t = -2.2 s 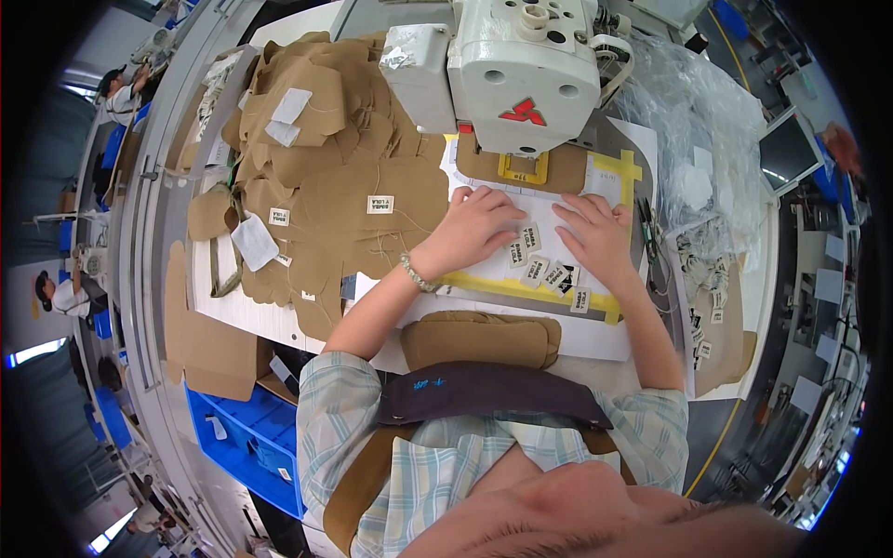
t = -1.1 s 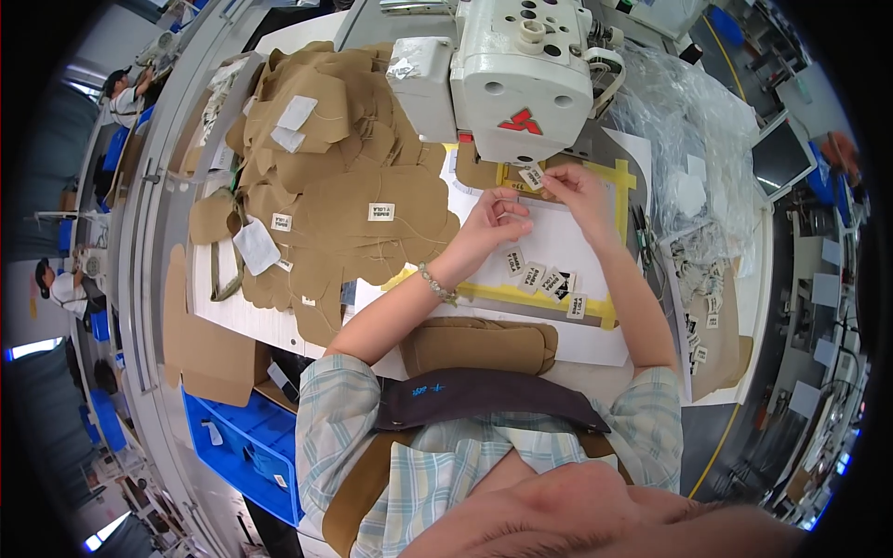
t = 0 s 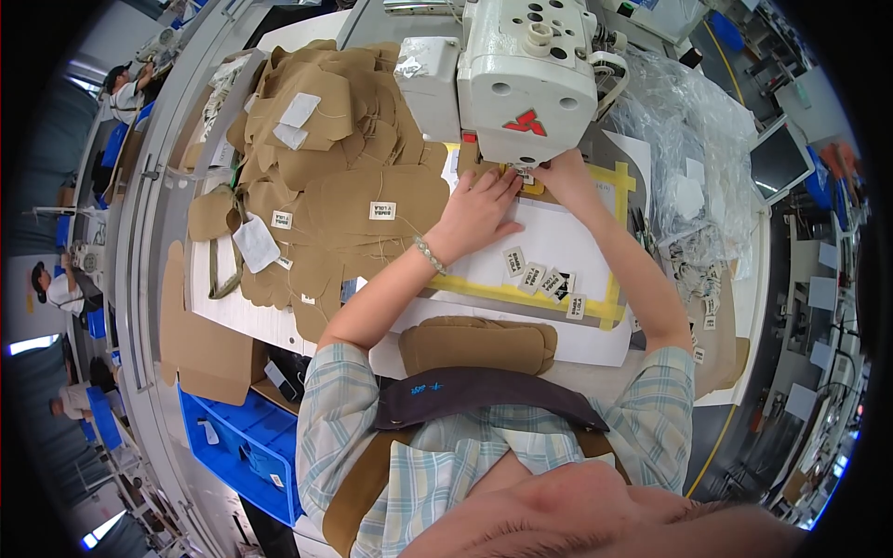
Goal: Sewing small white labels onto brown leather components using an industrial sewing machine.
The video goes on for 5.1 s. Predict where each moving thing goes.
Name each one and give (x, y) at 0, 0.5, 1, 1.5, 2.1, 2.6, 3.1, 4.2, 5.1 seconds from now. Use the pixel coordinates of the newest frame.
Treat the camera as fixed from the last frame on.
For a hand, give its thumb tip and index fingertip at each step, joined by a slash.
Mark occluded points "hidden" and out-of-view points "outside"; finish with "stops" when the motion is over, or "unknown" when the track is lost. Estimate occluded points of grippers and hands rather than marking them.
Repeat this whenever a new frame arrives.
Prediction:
left hand: (518, 226)/(517, 178) (520, 226)/(516, 179) (514, 229)/(516, 181) (505, 220)/(501, 171) (492, 211)/(483, 167) (494, 208)/(486, 169) (495, 201)/(486, 163) (491, 209)/(500, 175) (496, 207)/(500, 175)
right hand: (528, 165)/(530, 159) (539, 204)/(532, 183) (538, 204)/(526, 183) (538, 200)/(522, 180) (539, 199)/(521, 180) (541, 202)/(522, 183) (547, 192)/(525, 172) (534, 208)/(520, 195) (534, 206)/(526, 192)

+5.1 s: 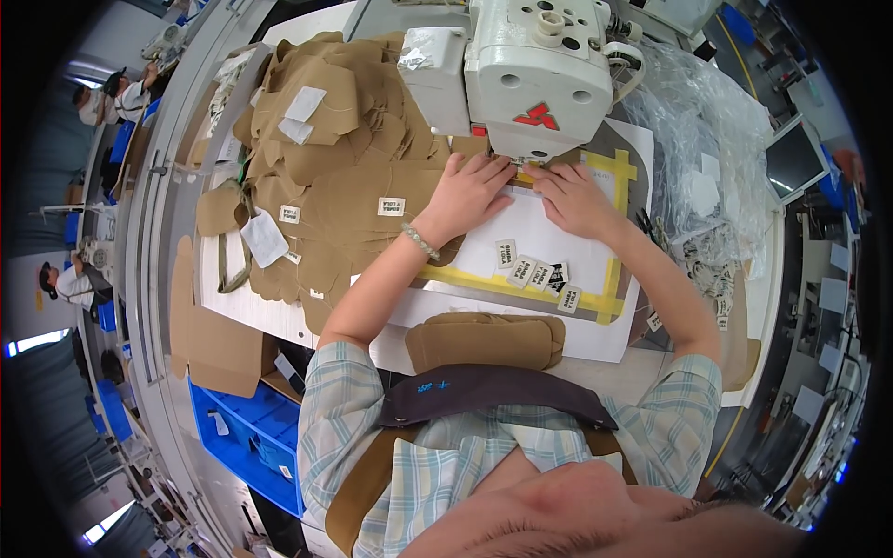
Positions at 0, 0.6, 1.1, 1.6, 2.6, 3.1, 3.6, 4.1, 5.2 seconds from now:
brown leather piece: (515, 167) (514, 169) (519, 160) (523, 160) (532, 167) (534, 180) (463, 192) (411, 205) (394, 205)
small white printed label: (519, 165) (517, 165) hidden hidden (530, 165) (532, 184) (463, 193) (412, 209) (397, 209)
dark thread snips: (645, 223) (645, 223) (645, 223) (645, 223) (645, 223) (645, 223) (663, 239) (569, 238) (498, 180)
left hand: (507, 201)/(511, 168) (508, 201)/(512, 170) (508, 188)/(510, 160) (493, 183)/(494, 163) (487, 171)/(475, 164) (482, 180)/(482, 165) (420, 218)/(435, 206) (366, 240)/(377, 220) (356, 234)/(364, 211)
right hand: (546, 200)/(537, 186) (546, 206)/(539, 193) (563, 181)/(561, 175) (566, 179)/(565, 175) (572, 173)/(580, 163) (578, 196)/(572, 179) (652, 257)/(665, 246) (579, 238)/(585, 214) (512, 196)/(501, 173)

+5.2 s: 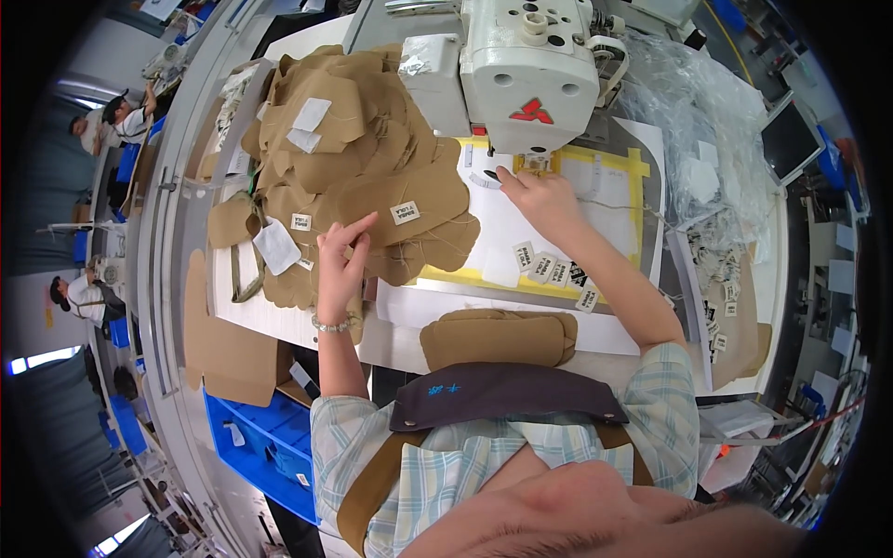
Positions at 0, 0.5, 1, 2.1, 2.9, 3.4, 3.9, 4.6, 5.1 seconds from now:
dark thread snips: (500, 177) (663, 213) hidden (665, 242) stops
left hand: (366, 238)/(373, 216) (421, 235)/(419, 213) (505, 270)/(515, 249) (541, 227)/(543, 217) (544, 234)/(541, 233) (539, 219)/(539, 212) (530, 227)/(532, 224) (522, 227)/(536, 199) (516, 221)/(532, 180)
right hand: (516, 194)/(503, 172) (654, 216)/(665, 196) (634, 247)/(639, 229) (554, 237)/(556, 231) (554, 248)/(562, 223) (558, 244)/(566, 221) (561, 230)/(565, 216) (565, 225)/(561, 195) (556, 210)/(552, 185)

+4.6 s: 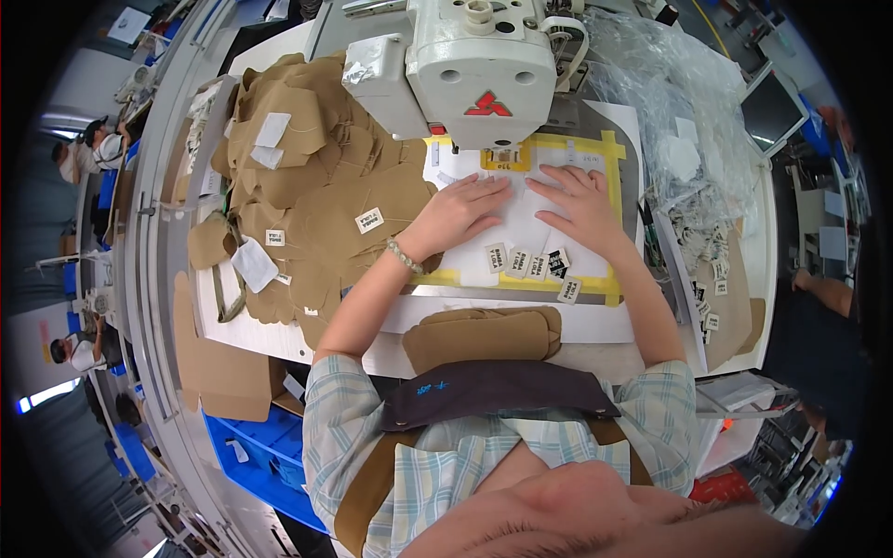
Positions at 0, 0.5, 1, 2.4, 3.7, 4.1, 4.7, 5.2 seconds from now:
brown leather piece: hidden hidden hidden (505, 336) (501, 338) (509, 221) (502, 162) (504, 162)
left hand: (497, 223)/(509, 193) (491, 217)/(503, 173) (492, 217)/(502, 173) (495, 339)/(510, 314) (451, 359)/(465, 324) (450, 217)/(462, 207) (449, 143)/(445, 133) (446, 160)/(442, 151)
right hand: (541, 217)/(535, 186) (531, 201)/(526, 175) (532, 200)/(524, 176) (546, 326)/(539, 304) (547, 331)/(554, 324) (562, 201)/(553, 191) (551, 145)/(546, 132) (561, 155)/(552, 143)

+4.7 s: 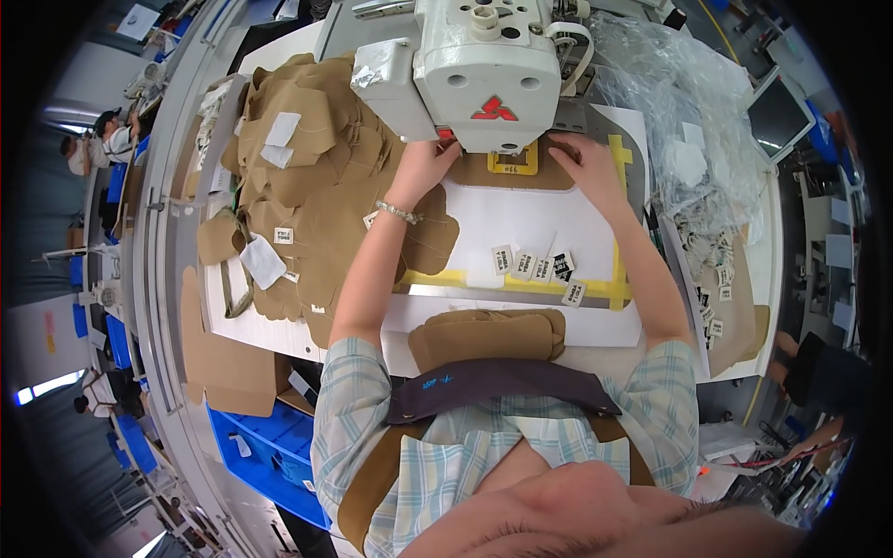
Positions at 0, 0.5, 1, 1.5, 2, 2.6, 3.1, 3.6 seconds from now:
left hand: (458, 144)/(454, 134) (455, 161)/(451, 153) (452, 161)/(447, 159) (450, 158)/(447, 155) (450, 164)/(445, 163) (450, 165)/(446, 164) (451, 164)/(447, 160) (455, 185)/(452, 158)
right hand: (560, 148)/(554, 136) (569, 158)/(561, 146) (570, 158)/(562, 145) (569, 156)/(562, 144) (567, 162)/(560, 151) (565, 164)/(563, 154) (567, 163)/(562, 154) (577, 183)/(577, 161)

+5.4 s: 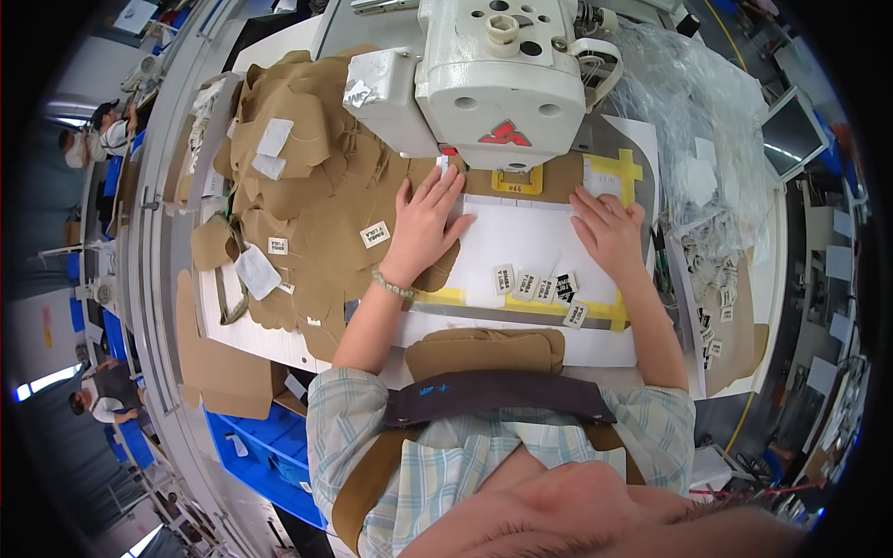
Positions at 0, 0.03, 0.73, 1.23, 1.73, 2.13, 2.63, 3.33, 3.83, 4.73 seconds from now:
small white printed label: (504, 279) (504, 279) (503, 273) (513, 201) (517, 208) (515, 215) (518, 169) stops
left hand: (469, 220)/(460, 177) (469, 219)/(461, 177) (504, 279)/(503, 264) (503, 219)/(496, 212) (505, 220)/(494, 195) (508, 226)/(515, 206) (505, 210)/(508, 183) (501, 215)/(513, 177) (498, 208)/(510, 180) (476, 202)/(487, 174)
right hand: (576, 222)/(577, 200) (576, 221)/(577, 200) (567, 226)/(570, 206) (516, 219)/(518, 210) (516, 218)/(516, 216) (518, 226)/(521, 220) (520, 166)/(524, 159) (517, 162)/(528, 158) (538, 193)/(533, 181) (541, 201)/(520, 180)

